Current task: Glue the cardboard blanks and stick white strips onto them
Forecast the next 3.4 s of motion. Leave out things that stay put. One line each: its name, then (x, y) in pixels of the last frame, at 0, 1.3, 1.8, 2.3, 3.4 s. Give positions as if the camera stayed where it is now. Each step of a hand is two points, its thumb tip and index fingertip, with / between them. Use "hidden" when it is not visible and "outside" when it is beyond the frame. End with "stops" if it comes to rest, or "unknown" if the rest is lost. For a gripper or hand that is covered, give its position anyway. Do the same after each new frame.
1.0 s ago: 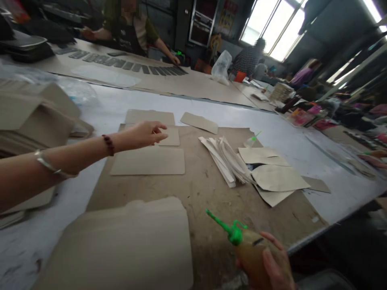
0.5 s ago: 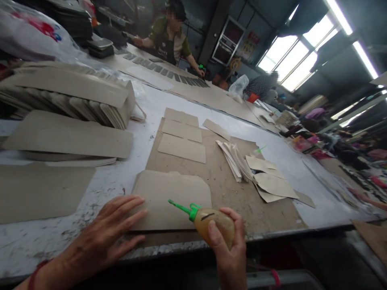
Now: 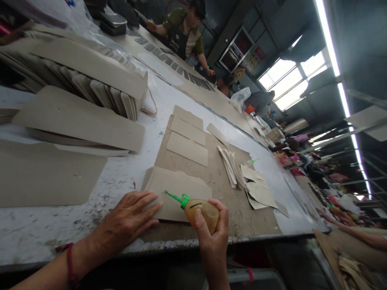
glue bottle with green nozzle: (201, 214) (239, 235) (236, 226) (236, 228) (183, 196)
left hand: (152, 215)/(161, 206) (147, 215)/(159, 209) (145, 220)/(161, 209) unknown
right hand: (200, 210)/(209, 203) (241, 228)/(247, 227) (237, 221)/(242, 219) (236, 222)/(242, 219) (180, 193)/(189, 186)

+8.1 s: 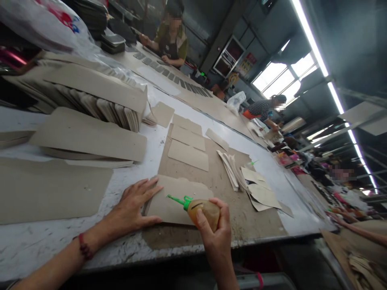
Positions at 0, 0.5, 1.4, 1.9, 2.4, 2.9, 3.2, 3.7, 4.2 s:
glue bottle with green nozzle: (203, 213) (202, 214) (233, 229) (243, 229) (239, 229) (240, 238) (205, 215) (188, 202) (202, 204)
left hand: (157, 216)/(160, 187) (158, 217)/(160, 188) (150, 215)/(154, 192) (151, 215)/(154, 192) (152, 216)/(154, 192) (151, 215)/(155, 194) (149, 225)/(155, 199) (149, 223)/(156, 201) (149, 223)/(155, 203)
right hand: (200, 210)/(209, 202) (199, 211)/(207, 203) (232, 222)/(238, 219) (243, 222)/(248, 220) (239, 224)/(245, 221) (241, 229)/(244, 226) (205, 210)/(211, 204) (186, 198)/(194, 192) (199, 200)/(207, 194)

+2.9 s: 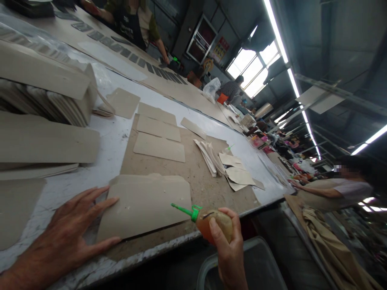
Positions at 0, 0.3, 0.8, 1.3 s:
glue bottle with green nozzle: (213, 226) (174, 211) (153, 201) (170, 201)
left hand: (113, 225)/(116, 200) (113, 236)/(115, 205) (111, 234)/(115, 208) (112, 234)/(116, 210)
right hand: (214, 217)/(218, 212) (172, 207)/(183, 198) (150, 198)/(161, 189) (167, 197)/(176, 189)

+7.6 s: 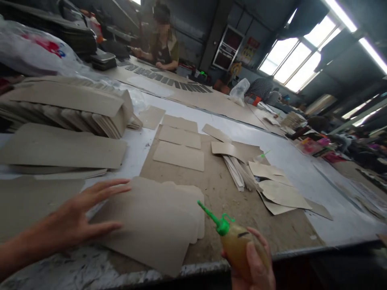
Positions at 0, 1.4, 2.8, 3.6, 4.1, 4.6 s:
glue bottle with green nozzle: (242, 250) (158, 221) (223, 241) (222, 238) (206, 249) (157, 209)
grey cardboard blank: (148, 224) (154, 208) stops
left hand: (121, 216)/(129, 190) (122, 230)/(129, 225) (120, 232)/(129, 224) (121, 229)/(131, 222) (121, 236)/(128, 229) (121, 238)/(129, 228)
right hand: (246, 237)/(248, 230) (152, 215)/(173, 206) (219, 232)/(238, 228) (220, 230)/(233, 226) (206, 240)/(220, 233) (152, 205)/(168, 196)

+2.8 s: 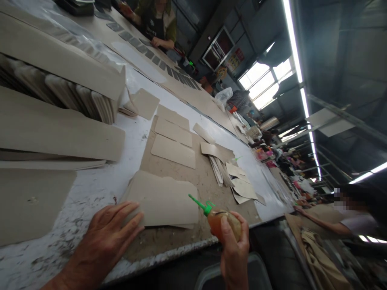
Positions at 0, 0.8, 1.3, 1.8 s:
glue bottle with green nozzle: (223, 224) (221, 222) (217, 230) (179, 203)
right hand: (225, 218)/(230, 214) (222, 216)/(227, 214) (220, 223)/(223, 218) (176, 199)/(185, 192)

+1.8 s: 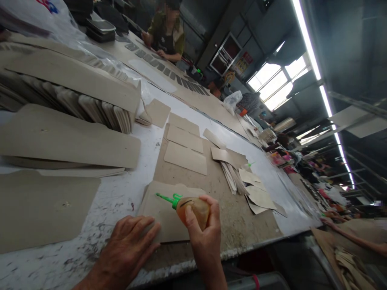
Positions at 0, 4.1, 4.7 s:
glue bottle with green nozzle: (192, 212) (275, 284) outside
grey cardboard blank: (175, 213) hidden (238, 225)
right hand: (190, 208)/(198, 200) (294, 279)/(270, 262) outside

